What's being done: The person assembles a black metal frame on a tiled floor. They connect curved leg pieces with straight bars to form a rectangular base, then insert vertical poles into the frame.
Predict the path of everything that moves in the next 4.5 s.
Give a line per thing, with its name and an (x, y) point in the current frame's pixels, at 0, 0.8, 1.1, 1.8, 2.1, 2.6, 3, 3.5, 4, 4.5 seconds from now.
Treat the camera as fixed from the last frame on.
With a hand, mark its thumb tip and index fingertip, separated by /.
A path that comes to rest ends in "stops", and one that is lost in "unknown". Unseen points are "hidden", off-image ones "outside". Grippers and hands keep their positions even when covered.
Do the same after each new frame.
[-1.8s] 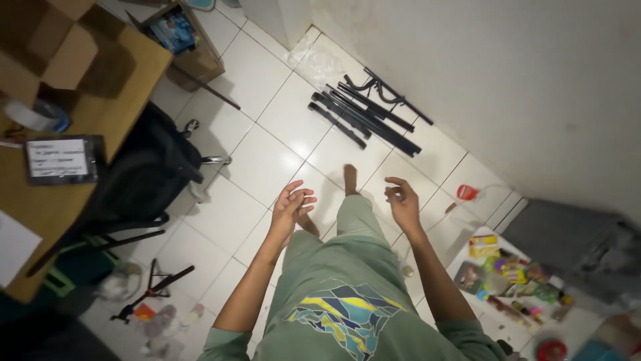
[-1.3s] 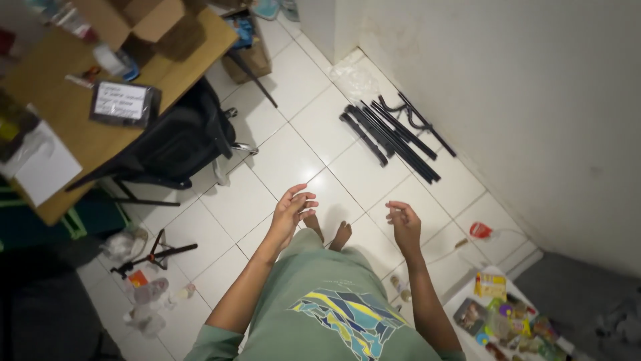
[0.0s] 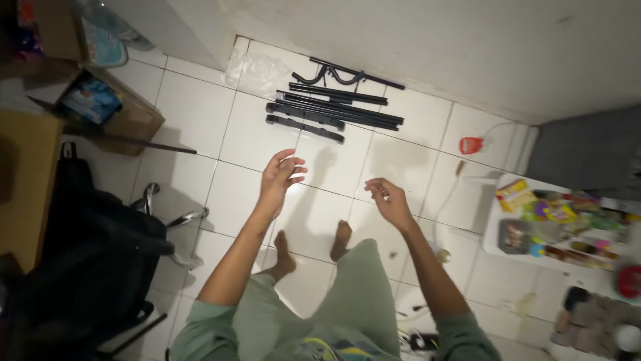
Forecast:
black plastic leg piece: (304, 128) (304, 139) (303, 142) (284, 171) (286, 174) (287, 174) (284, 170) (282, 169) stops
black plastic leg piece: (306, 115) (306, 115) (306, 115) (306, 115) (308, 116) (310, 121) (343, 153) (389, 170) stops
long black metal rod: hidden (332, 152) (332, 152) (332, 152) (332, 152) (332, 152) (332, 152) (332, 152) (332, 152) (328, 134)
left hand: (292, 161)/(294, 151) (304, 163)/(306, 159) (302, 168)/(304, 164) (297, 184)/(282, 175) (297, 186)/(283, 177) (299, 187)/(284, 176) (298, 184)/(282, 173) (296, 183)/(285, 172) (293, 182)/(276, 172) (293, 171)/(288, 160)
right hand: (371, 186)/(367, 183) (336, 162)/(338, 150) (329, 163)/(331, 149) (302, 194)/(303, 184) (323, 143)/(324, 134) (336, 146)/(330, 135) (360, 184)/(361, 176) (379, 201)/(387, 197) (367, 188)/(377, 178) (334, 136)/(332, 127)

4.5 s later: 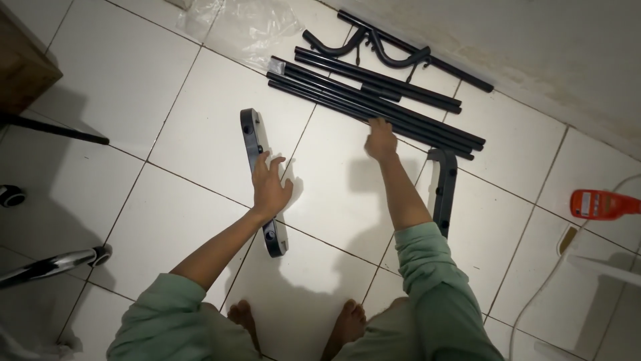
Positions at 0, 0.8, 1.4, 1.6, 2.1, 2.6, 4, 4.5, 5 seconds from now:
black plastic leg piece: (260, 183) (245, 181) (140, 199) (130, 225) (183, 223) (185, 231) (183, 263) (180, 261) (182, 267)
long black metal rod: (370, 120) (368, 113) (348, 207) (358, 244) (405, 289) (398, 341) outside outside outside
left hand: (286, 181)/(280, 158) (251, 181)/(237, 165) (140, 182)/(135, 175) (141, 213)/(138, 205) (198, 207)/(196, 197) (206, 216)/(199, 212) (162, 236)/(196, 228) (162, 237)/(194, 231) (168, 239)/(199, 237)
right hand: (370, 137)/(371, 120) (370, 116)/(362, 104) (364, 173)/(365, 144) (385, 204)/(383, 175) (334, 220)/(325, 191) (268, 236)/(251, 214) (268, 248)/(243, 249) (265, 261)/(239, 257) (262, 274)/(242, 260)

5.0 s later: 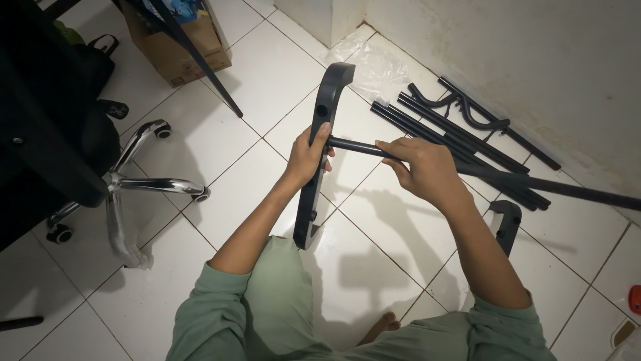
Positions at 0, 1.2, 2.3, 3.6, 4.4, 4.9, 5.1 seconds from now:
black plastic leg piece: (316, 154) (318, 160) (320, 168) (326, 171) (334, 169) (328, 173) (327, 175)
long black metal rod: (481, 172) (480, 183) (478, 203) (479, 187) (464, 227) (475, 205) (476, 206)
left hand: (328, 123)/(329, 144) (335, 130)/(332, 149) (330, 134)/(336, 155) (340, 135)/(343, 155) (355, 152)/(347, 161) (343, 139)/(345, 159) (344, 143)/(344, 161)
right hand: (381, 161)/(375, 144) (376, 163)/(380, 153) (360, 168)/(362, 165) (357, 170)/(363, 157) (359, 174)/(360, 175) (356, 173)/(364, 160) (355, 173)/(361, 168)

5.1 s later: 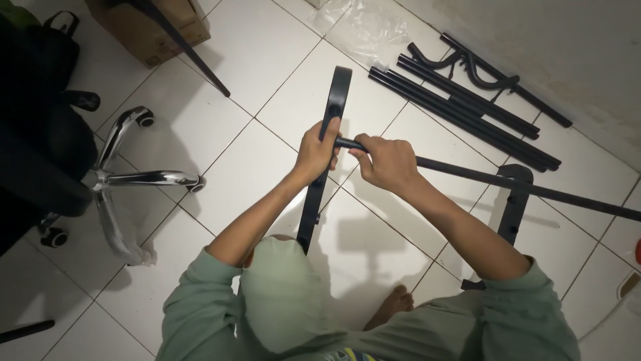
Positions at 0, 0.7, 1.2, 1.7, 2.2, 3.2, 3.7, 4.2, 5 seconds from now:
black plastic leg piece: (324, 155) (290, 163) (273, 190) (263, 206) (234, 190) (275, 193) (291, 183) (299, 177) (299, 177)
long black metal rod: (485, 178) (457, 117) (363, 88) (321, 102) (352, 135) (312, 96) (319, 88) (324, 82) (324, 82)
left hand: (339, 119)/(340, 138) (282, 114)/(297, 134) (243, 149)/(262, 161) (229, 175)/(247, 180) (218, 160)/(238, 172) (236, 164)/(256, 170) (250, 159)/(271, 165) (272, 166)/(249, 162) (380, 163)/(381, 160)
right hand: (353, 151)/(360, 144) (376, 145)/(375, 113) (398, 141)/(399, 114) (412, 155)/(413, 136) (442, 117)/(443, 118) (438, 143)/(435, 141) (434, 147)/(430, 145) (437, 150)/(434, 148) (439, 145)/(447, 132)

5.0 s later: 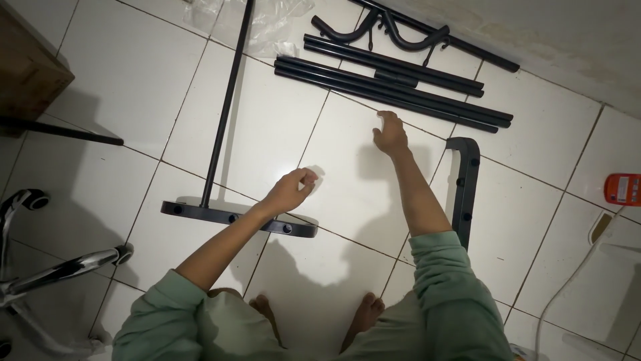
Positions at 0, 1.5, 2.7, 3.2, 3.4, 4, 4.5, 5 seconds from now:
black plastic leg piece: (236, 219) (201, 249) (185, 254) (185, 254) (185, 254) (185, 254) (200, 265) (198, 250)
black plastic leg piece: (464, 209) (438, 199) (395, 198) stops
long black metal rod: (228, 95) (233, 125) (220, 129) (220, 129) (220, 129) (220, 129) (236, 125) (244, 103)
long black metal rod: (385, 100) (385, 100) (385, 100) (379, 109) (379, 118) (371, 126) (311, 166) (316, 162)
left hand: (312, 186)/(312, 180) (202, 188)/(199, 175) (249, 169)/(250, 154) (326, 170)/(332, 159) (314, 159)/(319, 148) (273, 182)/(266, 168) (195, 238)/(185, 233) (206, 249)/(204, 252)
right hand: (374, 132)/(378, 115) (420, 155)/(440, 136) (378, 131)/(384, 126) (380, 123)/(384, 107) (386, 123)/(385, 114) (369, 133)/(353, 126) (263, 220)/(249, 212) (255, 236)/(247, 226)

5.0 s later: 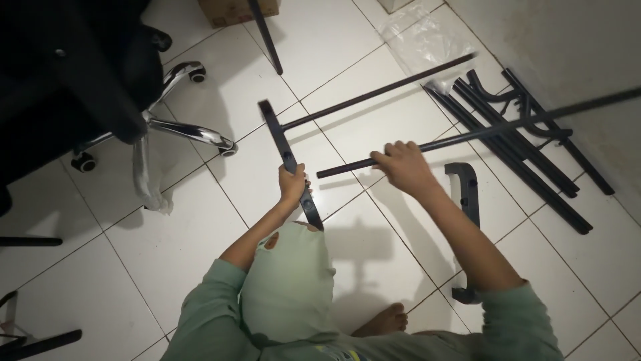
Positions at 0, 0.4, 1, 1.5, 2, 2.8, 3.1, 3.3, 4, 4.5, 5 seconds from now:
black plastic leg piece: (289, 164) (294, 90) (354, 62) (357, 70) (356, 73) (356, 78) (359, 75) (362, 82) (358, 85) (359, 83) (370, 93)
long black metal rod: (379, 92) (354, 14) (540, 39) (543, 42) (519, 77) (524, 67) (528, 64) (524, 88) (520, 82) (522, 83) (523, 109)
long black metal rod: (476, 134) (478, 134) (533, 139) (534, 156) (523, 144) (521, 156) (524, 161) (517, 176) (518, 172) (521, 171) (507, 193)
left hand: (304, 164)/(296, 167) (311, 106)/(312, 113) (370, 80)/(357, 81) (374, 84)/(363, 85) (371, 89)/(356, 86) (373, 92)/(362, 95) (376, 93)/(364, 95) (377, 97)/(364, 98) (373, 101)/(360, 101) (376, 103)/(362, 99) (383, 111)/(367, 104)
right hand: (375, 166)/(374, 156) (399, 153)/(404, 140) (430, 135)/(439, 123) (433, 142)/(442, 131) (424, 137)/(432, 129) (414, 143)/(421, 135) (402, 140)/(407, 134) (397, 142)/(401, 138) (384, 152)/(394, 138) (386, 153)/(395, 137) (390, 156)/(391, 146)

